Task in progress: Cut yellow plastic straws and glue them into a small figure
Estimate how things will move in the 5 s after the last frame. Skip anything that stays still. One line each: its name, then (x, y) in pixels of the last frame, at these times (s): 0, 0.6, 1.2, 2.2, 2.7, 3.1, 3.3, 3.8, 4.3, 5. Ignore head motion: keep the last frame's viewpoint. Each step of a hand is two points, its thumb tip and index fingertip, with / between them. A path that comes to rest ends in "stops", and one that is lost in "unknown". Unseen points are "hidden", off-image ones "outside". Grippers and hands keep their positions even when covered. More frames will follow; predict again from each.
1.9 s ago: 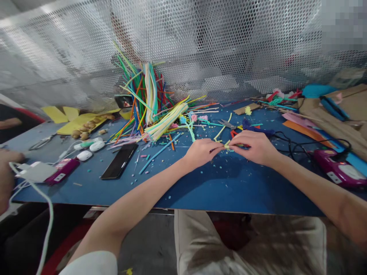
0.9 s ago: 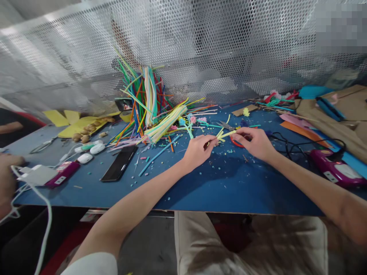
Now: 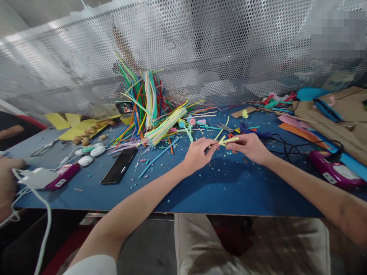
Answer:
yellow pipe-cleaner figure: (227, 141) (225, 141) (228, 148) (228, 152) (228, 149) (226, 144) (225, 145) (226, 145) (225, 142) (213, 131)
scissors with red and yellow handles: (229, 130) (229, 130) (229, 130) (229, 130) (229, 130) (229, 130) (229, 130) (229, 130) (238, 138) (230, 144)
left hand: (218, 146)/(219, 146) (217, 145)/(218, 145) (220, 151)/(222, 148) (221, 154)/(223, 153) (219, 151)/(220, 149) (217, 147)/(218, 145) (217, 147)/(218, 145) (217, 147)/(218, 145) (216, 146)/(217, 143) (207, 136)/(207, 135)
right hand: (228, 147)/(225, 146) (230, 146)/(229, 146) (235, 144)/(229, 141) (231, 149)/(231, 150) (238, 138)/(235, 138) (240, 140)/(241, 134) (240, 140)/(240, 131) (247, 135)/(247, 126) (247, 144)/(250, 141) (236, 150)/(235, 148)

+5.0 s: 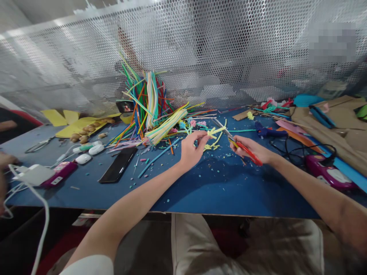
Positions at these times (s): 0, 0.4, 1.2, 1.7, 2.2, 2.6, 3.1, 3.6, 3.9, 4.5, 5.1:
yellow pipe-cleaner figure: (214, 133) (221, 138) (221, 139) (220, 137) (222, 139) (220, 138) (221, 138) (221, 139) (223, 141) (223, 141) (221, 138)
scissors with red and yellow handles: (237, 143) (241, 152) (240, 152) (237, 145) (251, 130) (245, 141) (246, 143) (247, 150) (244, 150) (244, 151) (239, 135)
left hand: (208, 138)/(208, 137) (213, 143)/(213, 141) stops
right hand: (236, 151)/(234, 150) (234, 158)/(235, 154) (233, 159)/(236, 154) (229, 153)/(237, 149) (244, 131)/(244, 138) (239, 150)/(239, 146) (240, 152)/(239, 148) (239, 157)/(239, 153) (237, 159)/(236, 154) (235, 160)/(237, 152) (238, 143)/(241, 138)

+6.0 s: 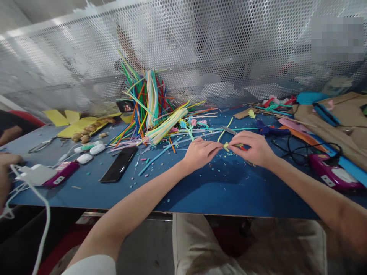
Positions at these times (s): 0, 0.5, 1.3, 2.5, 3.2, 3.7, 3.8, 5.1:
scissors with red and yellow handles: (236, 137) (239, 138) (245, 135) (243, 153) (239, 139) stops
right hand: (232, 147)/(230, 148) (244, 143)/(244, 136) (240, 143)/(246, 142) (236, 161)/(239, 154) (242, 135)/(243, 129) (237, 144)/(233, 140) (236, 143)/(232, 142) (228, 149)/(224, 149)

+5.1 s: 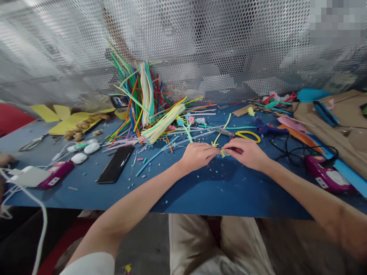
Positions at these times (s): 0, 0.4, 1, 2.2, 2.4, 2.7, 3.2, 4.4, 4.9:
yellow pipe-cleaner figure: (223, 153) (223, 154) (222, 148) (231, 165) (231, 165) (231, 163) (227, 158) stops
dark blue glue gun: (268, 128) (268, 128) (268, 128) (268, 128) (268, 128) (268, 128) (268, 128) (266, 129) (268, 118)
left hand: (217, 155)/(219, 154) (217, 154)/(219, 153) (217, 150)/(218, 147) (219, 160)/(222, 157) (220, 161)/(222, 158) (220, 159)/(221, 156) (217, 156)/(218, 156) (206, 145)/(207, 143) (209, 143)/(208, 142)
right hand: (226, 151)/(222, 151) (227, 149)/(224, 149) (226, 149)/(224, 148) (229, 156)/(227, 155) (228, 157)/(227, 156) (229, 154)/(227, 155) (240, 144)/(241, 133) (269, 135)/(273, 127) (271, 126)/(277, 118)

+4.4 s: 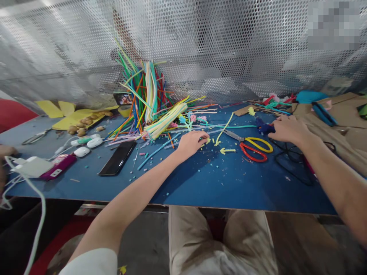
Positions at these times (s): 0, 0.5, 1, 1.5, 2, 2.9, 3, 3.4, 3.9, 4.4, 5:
dark blue glue gun: (266, 128) (268, 116) (281, 119) (256, 137) (255, 138) (254, 139) (254, 139) (254, 138) (253, 124) (254, 130) (254, 130)
short yellow pipe-cleaner piece: (209, 141) (210, 140) (217, 140) (218, 139) (220, 142) (221, 141) (221, 141) (221, 141) (221, 140) (227, 144) (227, 147)
left hand: (208, 141)/(208, 139) (211, 138)/(209, 138) (214, 141)/(214, 141) (216, 143)/(214, 143) (218, 145)/(216, 144) (218, 145)/(216, 145) (218, 145)/(217, 145) (218, 145)/(217, 145) (218, 143)/(217, 143) (224, 147)/(225, 148) (226, 149)/(226, 149)
right hand: (269, 133)/(273, 125) (270, 123)/(276, 116) (265, 127)/(255, 132) (254, 138)/(251, 150) (252, 141)/(256, 151) (249, 143)/(253, 153) (249, 143)/(253, 152) (249, 142)/(254, 152) (253, 133)/(259, 121) (229, 149)/(226, 144) (230, 148)/(230, 148)

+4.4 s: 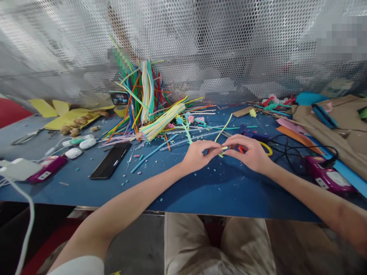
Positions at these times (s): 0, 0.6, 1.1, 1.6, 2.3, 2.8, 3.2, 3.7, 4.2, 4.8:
yellow pipe-cleaner figure: (222, 155) (222, 155) (222, 155) (227, 145) stops
short yellow pipe-cleaner piece: (225, 147) (225, 150) (232, 141) (232, 140) (229, 142) (226, 146) stops
left hand: (222, 151)/(223, 152) (224, 153)/(224, 153) (218, 154)/(216, 154) (217, 148)/(217, 147) (218, 148)/(219, 147) (219, 150)/(219, 147) (219, 150)/(219, 148) (219, 150)/(219, 148) (218, 150)/(218, 146) (218, 151)/(220, 149)
right hand: (227, 153)/(224, 147) (228, 152)/(228, 152) (237, 143)/(235, 143) (238, 142)/(236, 133) (237, 144)/(234, 134) (233, 148)/(230, 139) (232, 149)/(228, 139) (231, 150)/(227, 141) (233, 148)/(232, 132) (233, 148)/(228, 143)

